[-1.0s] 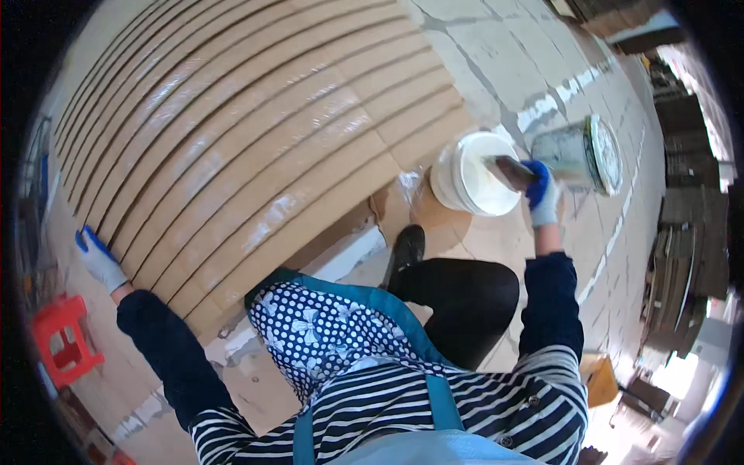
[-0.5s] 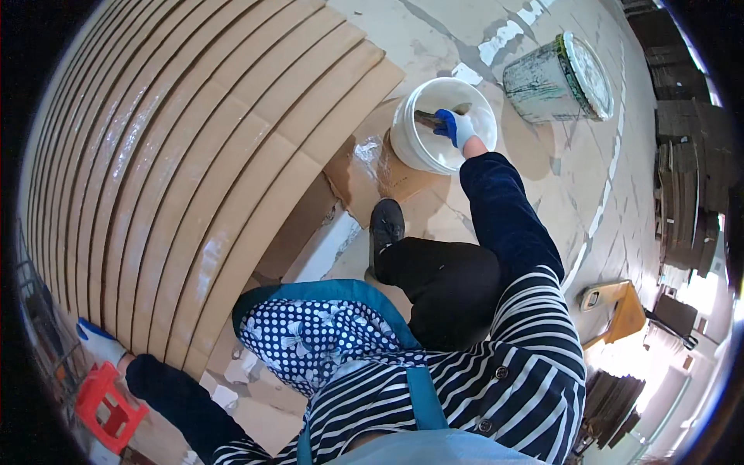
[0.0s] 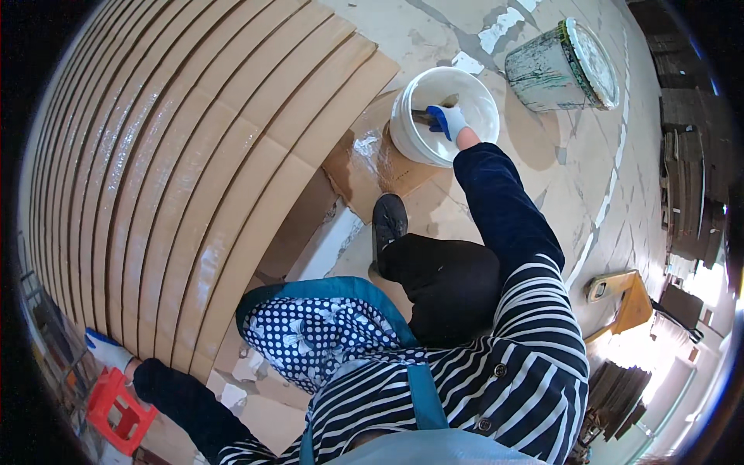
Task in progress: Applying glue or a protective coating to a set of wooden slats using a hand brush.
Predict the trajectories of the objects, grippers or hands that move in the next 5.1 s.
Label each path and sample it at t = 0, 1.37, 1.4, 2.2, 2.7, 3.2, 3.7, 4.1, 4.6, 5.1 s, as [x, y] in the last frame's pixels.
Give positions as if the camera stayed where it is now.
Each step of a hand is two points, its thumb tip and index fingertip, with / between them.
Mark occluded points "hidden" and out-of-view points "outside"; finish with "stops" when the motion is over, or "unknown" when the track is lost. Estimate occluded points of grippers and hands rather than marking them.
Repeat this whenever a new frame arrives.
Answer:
wide wooden-handled brush: [432, 114] [391, 85] [334, 118] [187, 149] [145, 71] [203, 134] [133, 33] [194, 78] [108, 81] [289, 176]
right hand: [430, 103]/[432, 105] [464, 63]/[422, 55] [371, 75]/[338, 74] [160, 137]/[176, 126] [127, 57]/[135, 56] [194, 103]/[182, 103] [133, 32]/[125, 30] [184, 71]/[185, 71] [81, 76]/[95, 73] [279, 147]/[267, 160]

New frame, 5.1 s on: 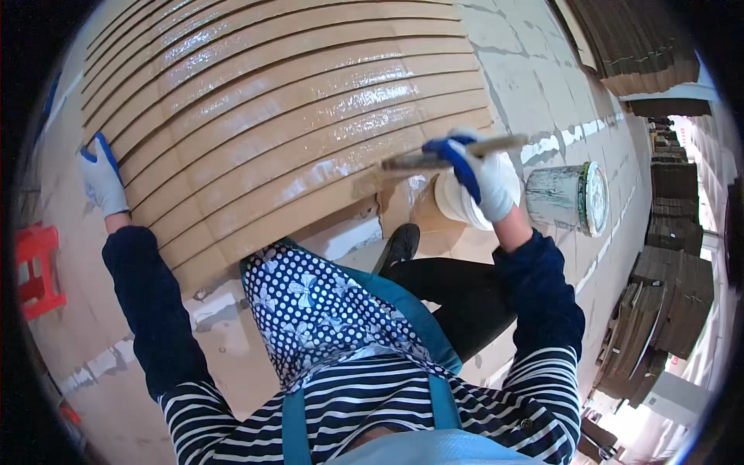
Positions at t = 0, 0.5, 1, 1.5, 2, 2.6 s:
wide wooden-handled brush: [442, 156] [421, 179] [338, 195] [286, 259] [261, 27] outside
left hand: [96, 134]/[85, 140] [103, 126]/[95, 136] [105, 127]/[92, 139] [103, 128]/[82, 138] [111, 117]/[95, 129] [109, 122]/[94, 137]
right hand: [452, 137]/[434, 137] [420, 165]/[414, 162] [344, 196]/[341, 186] [274, 258]/[267, 247] [253, 29]/[266, 21] outside

